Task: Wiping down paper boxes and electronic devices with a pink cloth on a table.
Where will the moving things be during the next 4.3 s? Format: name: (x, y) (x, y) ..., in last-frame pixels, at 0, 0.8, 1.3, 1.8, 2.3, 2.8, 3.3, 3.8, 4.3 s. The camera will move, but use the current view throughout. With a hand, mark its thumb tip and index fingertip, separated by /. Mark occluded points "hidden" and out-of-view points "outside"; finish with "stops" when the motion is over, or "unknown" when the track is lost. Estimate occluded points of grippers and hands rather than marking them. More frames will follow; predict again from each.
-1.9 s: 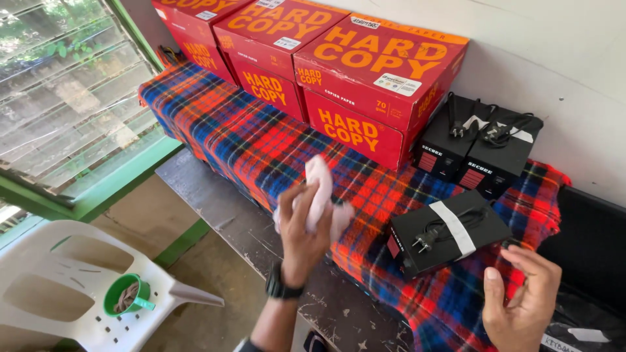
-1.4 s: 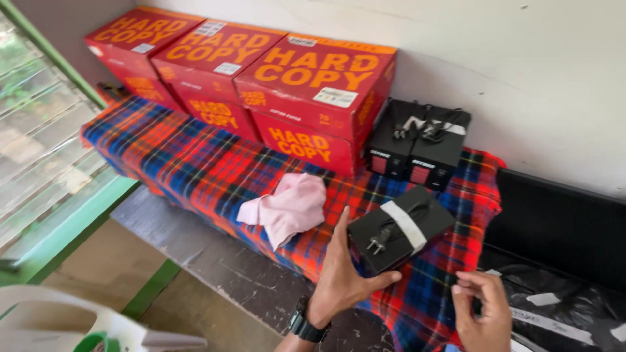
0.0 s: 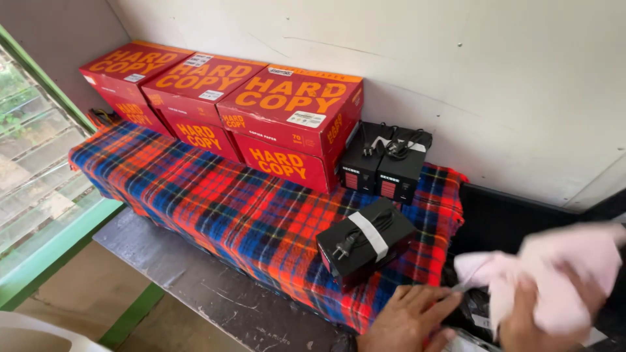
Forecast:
pink cloth: (548, 276) (436, 181) (440, 169) (450, 169) (433, 201) (444, 201) (454, 208) (421, 236) (460, 205)
left hand: (452, 333)/(453, 294) (429, 312)/(427, 288) (427, 311)/(423, 290) (429, 314)/(424, 294) (428, 317)/(425, 294) (426, 314)/(426, 289) (426, 310)/(426, 287) (427, 311)/(426, 294) (428, 311)/(429, 289)
right hand: (498, 280)/(510, 257) (439, 193)/(435, 171) (439, 187)/(433, 168) (447, 182)/(443, 161) (442, 215)/(426, 190) (451, 224)/(442, 195) (454, 231)/(445, 204) (424, 265)/(409, 229) (458, 231)/(454, 199)

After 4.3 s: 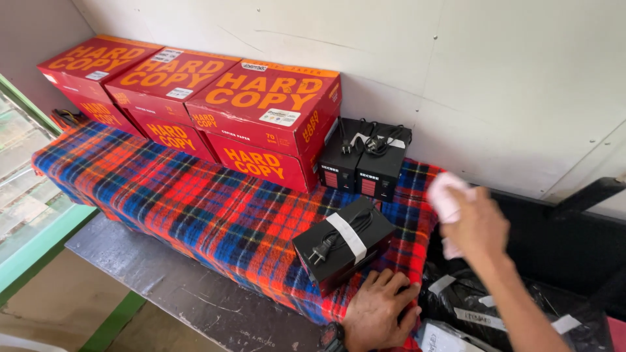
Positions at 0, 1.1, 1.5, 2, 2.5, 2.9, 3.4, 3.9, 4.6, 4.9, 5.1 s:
pink cloth: (447, 200) (453, 166) (443, 175) (423, 182) (511, 189) (491, 210) (508, 222) (397, 149) (251, 197) stops
left hand: (418, 311)/(418, 288) (416, 309)/(416, 285) (415, 309)/(416, 285) (417, 309)/(416, 286) (418, 313)/(418, 287) (416, 312)/(416, 288) (416, 310)/(416, 287) (415, 305)/(410, 292) (332, 306)/(275, 244) (338, 288)/(282, 231) (333, 286)/(286, 234)
right hand: (446, 226)/(441, 193) (450, 183)/(448, 161) (444, 195)/(433, 166) (431, 192)/(425, 171) (495, 200)/(511, 178) (479, 212)/(500, 193) (498, 222)/(519, 213) (347, 170)/(357, 131) (402, 236)/(400, 219) (397, 242)/(400, 226) (390, 250)/(397, 226)

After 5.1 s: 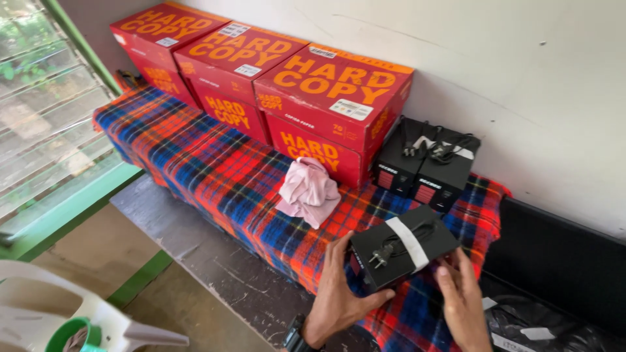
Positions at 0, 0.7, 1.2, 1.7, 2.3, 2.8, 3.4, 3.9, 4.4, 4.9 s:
black voltage regulator with white tape: (403, 248) (501, 220) (492, 185) (487, 179) (482, 183) (489, 180) stops
left hand: (390, 293)/(347, 232) (500, 264)/(445, 211) (518, 224)/(453, 187) (502, 221)/(444, 184) (471, 229)/(440, 192) (451, 233)/(448, 212) (445, 229)/(444, 213) (430, 214)/(425, 193) (431, 222)/(426, 194) (433, 223)/(428, 194)
right hand: (446, 268)/(454, 245) (548, 224)/(552, 206) (519, 171)/(527, 159) (512, 162)/(518, 155) (526, 188)/(525, 179) (472, 223)/(498, 208) (469, 229)/(500, 214) (458, 238)/(460, 221) (433, 245)/(437, 210) (444, 249)/(440, 217)

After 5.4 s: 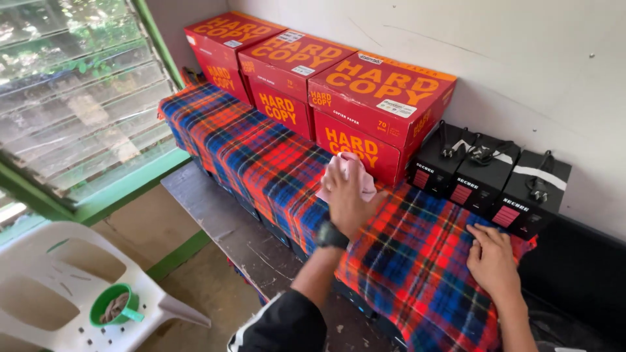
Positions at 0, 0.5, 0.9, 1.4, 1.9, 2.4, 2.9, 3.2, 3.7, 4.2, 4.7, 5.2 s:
pink cloth: (346, 176) (395, 244) (426, 223) (426, 222) (449, 278) (480, 255) (523, 278) outside (485, 303) (478, 289) (472, 236) (481, 239)
left hand: (384, 191)/(360, 159) (379, 231)/(381, 216) (431, 240)/(426, 208) (421, 227)/(422, 200) (442, 272)/(448, 241) (438, 246)/(434, 206) stops
right hand: (476, 241)/(469, 224) (468, 246)/(462, 229) (469, 245)/(462, 227) (477, 249)/(466, 227) (503, 241)/(490, 216) (469, 257)/(484, 238) (502, 281)/(511, 264) outside (481, 305)/(490, 292) (474, 301)/(490, 281) (464, 251)/(474, 217) (476, 252)/(486, 224)

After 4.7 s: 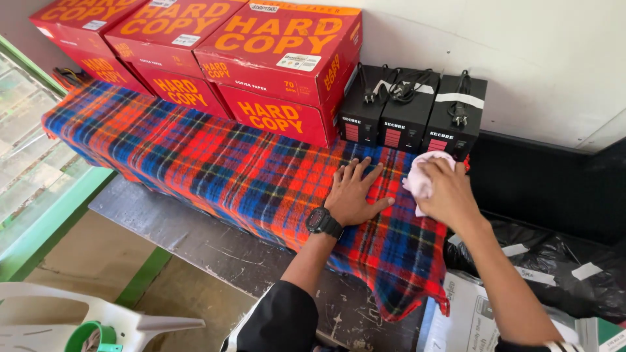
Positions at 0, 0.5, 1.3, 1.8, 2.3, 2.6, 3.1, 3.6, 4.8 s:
pink cloth: (426, 177) (434, 179) (463, 316) (432, 340) (435, 313) (421, 296) (419, 350) (341, 214) (367, 207)
left hand: (393, 201)/(379, 162) (391, 202)/(379, 164) (396, 203)/(384, 163) (394, 200)/(382, 162) (392, 215)/(385, 184) (388, 260)/(379, 225) (390, 264)/(381, 228) (354, 241)/(331, 204) (385, 253)/(380, 216)
right hand: (419, 200)/(422, 163) (431, 198)/(435, 167) (461, 331)/(447, 295) (428, 348)/(418, 330) (427, 315)/(417, 293) (427, 323)/(416, 278) outside/(414, 341) (456, 274)/(447, 243) (423, 261)/(423, 243)

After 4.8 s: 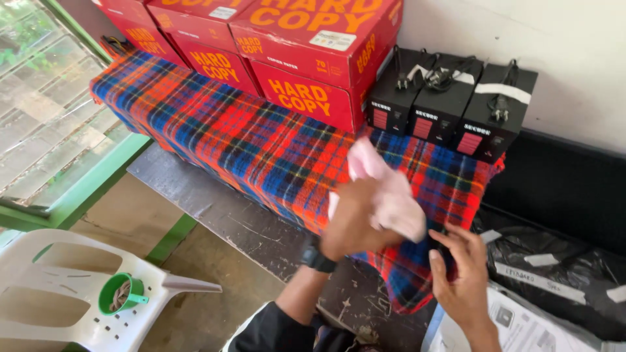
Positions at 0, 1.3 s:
pink cloth: (383, 194) (390, 218)
left hand: (398, 240)/(396, 203) (375, 241)/(399, 215)
right hand: (437, 253)/(439, 235) (433, 248)/(424, 232)

